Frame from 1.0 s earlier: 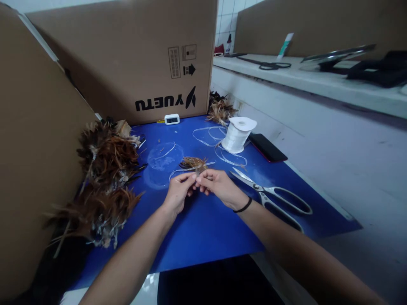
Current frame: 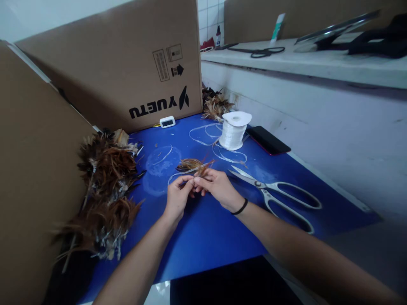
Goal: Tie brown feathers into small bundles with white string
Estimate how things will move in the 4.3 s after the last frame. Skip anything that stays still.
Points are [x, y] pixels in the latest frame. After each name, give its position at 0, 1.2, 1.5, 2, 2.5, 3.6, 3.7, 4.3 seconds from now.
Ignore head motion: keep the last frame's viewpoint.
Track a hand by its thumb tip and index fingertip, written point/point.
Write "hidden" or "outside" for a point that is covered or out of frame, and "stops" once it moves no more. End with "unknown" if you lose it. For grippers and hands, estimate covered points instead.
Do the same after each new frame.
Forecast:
left hand: [195, 179]/[195, 179] [198, 182]/[198, 181] [196, 180]/[199, 183] [198, 182]/[199, 187] [196, 180]/[197, 184] stops
right hand: [194, 179]/[196, 178] [197, 176]/[200, 179] [197, 176]/[198, 179] [196, 178]/[197, 182] [197, 176]/[200, 181] [198, 177]/[201, 178] [198, 178]/[202, 178] [200, 179]/[203, 173]

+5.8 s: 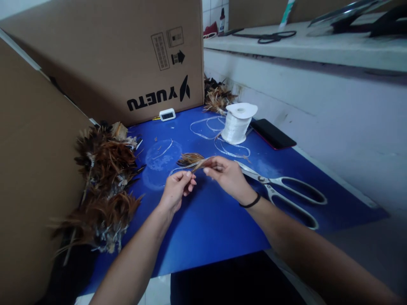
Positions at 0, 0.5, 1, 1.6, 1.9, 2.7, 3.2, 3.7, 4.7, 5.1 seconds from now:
small brown feather bundle: [201, 164] [187, 157] [180, 155] [184, 157] [188, 156] [190, 155] [182, 155] [185, 160] [184, 158] [176, 156]
piece of white string: [180, 169] [198, 163] [193, 153] [203, 153] [203, 154] [202, 152] [191, 158] [181, 167] [181, 167] [190, 158]
left hand: [193, 171]/[195, 178] [184, 168]/[186, 171] [179, 166]/[182, 169] [185, 168]/[185, 173] [188, 168]/[186, 173] [190, 168]/[187, 173] [186, 167]/[188, 172] [188, 169]/[191, 174] [189, 170]/[192, 175] [179, 165]/[181, 169]
right hand: [206, 169]/[204, 165] [212, 164]/[211, 165] [209, 144]/[209, 145] [201, 167]/[202, 167] [201, 169]/[201, 169] [204, 162]/[208, 163] [196, 156]/[200, 155] [191, 162]/[192, 160] [190, 167]/[190, 165] [203, 166]/[204, 168]

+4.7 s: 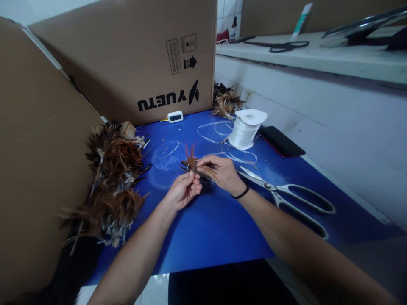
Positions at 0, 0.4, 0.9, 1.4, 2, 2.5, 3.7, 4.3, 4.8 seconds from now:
small brown feather bundle: [191, 159] [184, 157] [179, 155] [181, 154] [195, 160] [186, 157] [198, 161] stops
piece of white string: [188, 168] [198, 160] [195, 161] [195, 167] [204, 167] [201, 169] [207, 162] [208, 161] [207, 158]
left hand: [195, 172]/[199, 176] [186, 166]/[188, 171] [182, 165]/[184, 169] [183, 165]/[185, 169] [196, 171]/[195, 178] [187, 166]/[189, 171] [196, 170]/[196, 176] stops
right hand: [198, 168]/[198, 167] [210, 169]/[210, 170] [207, 174]/[207, 175] [211, 168]/[209, 168] [207, 168]/[206, 167] [208, 168]/[206, 168] [210, 169]/[211, 169] [211, 168]/[211, 168] [214, 161]/[215, 161]

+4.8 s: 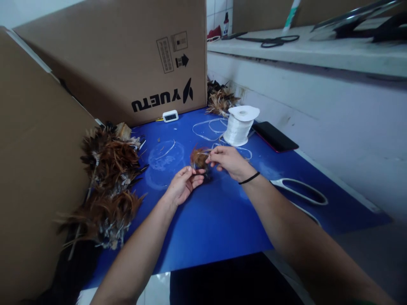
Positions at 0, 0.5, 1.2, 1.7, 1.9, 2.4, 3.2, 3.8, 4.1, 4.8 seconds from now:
small brown feather bundle: [195, 158] [191, 159] [184, 156] [188, 156] [190, 155] [195, 157] [189, 161] [190, 161] [195, 160] [197, 161]
piece of white string: [202, 156] [196, 163] [195, 164] [197, 154] [196, 156] [199, 159] [193, 163] [193, 164] [192, 169] [190, 169]
left hand: [195, 168]/[194, 173] [192, 169]/[194, 175] [186, 167]/[188, 172] [190, 167]/[191, 172] [191, 166]/[191, 170] [195, 167]/[195, 172] [194, 172]/[195, 178] [193, 172]/[194, 177] [194, 173]/[196, 178] [189, 168]/[192, 176]
right hand: [209, 159]/[210, 159] [200, 163]/[203, 163] [204, 165]/[206, 166] [203, 163]/[206, 166] [203, 164]/[205, 167] [204, 156]/[207, 157] [196, 163]/[198, 159] [197, 167]/[197, 164] [198, 167]/[197, 166] [192, 177]/[192, 173]

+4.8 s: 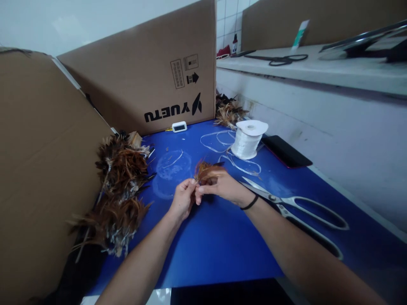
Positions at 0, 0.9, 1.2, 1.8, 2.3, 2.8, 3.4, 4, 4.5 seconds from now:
piece of white string: [197, 180] [197, 178] [199, 177] [197, 178] [201, 172] [201, 174] [196, 165] [197, 180] [200, 182]
left hand: [196, 180]/[199, 188] [198, 182]/[203, 190] [198, 183]/[205, 188] [196, 182]/[202, 187] [196, 182]/[203, 188] [198, 184]/[201, 193] [199, 183]/[202, 187] [200, 184]/[203, 189] [201, 186]/[202, 186]
right hand: [198, 189]/[199, 185] [198, 180]/[199, 187] [200, 179]/[203, 186] [199, 179]/[201, 186] [199, 178]/[199, 186] [199, 181]/[199, 187] [198, 180]/[198, 178] stops

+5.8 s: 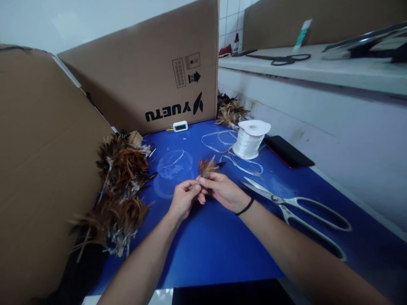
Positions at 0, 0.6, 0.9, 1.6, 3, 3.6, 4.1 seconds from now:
small brown feather bundle: [207, 169] [206, 170] [206, 170] [197, 168] [192, 166] [195, 167] [197, 165]
piece of white string: [198, 179] [198, 180] [197, 180] [187, 171] [203, 175] stops
left hand: [201, 185]/[203, 188] [201, 184]/[202, 188] [201, 184]/[204, 188] [194, 179]/[195, 180] [192, 178]/[193, 179] stops
right hand: [200, 179]/[200, 183] [200, 183]/[198, 182] [199, 182]/[200, 185] [203, 180]/[202, 174] [209, 181]/[210, 180] [212, 178]/[211, 176] [212, 178]/[212, 179]

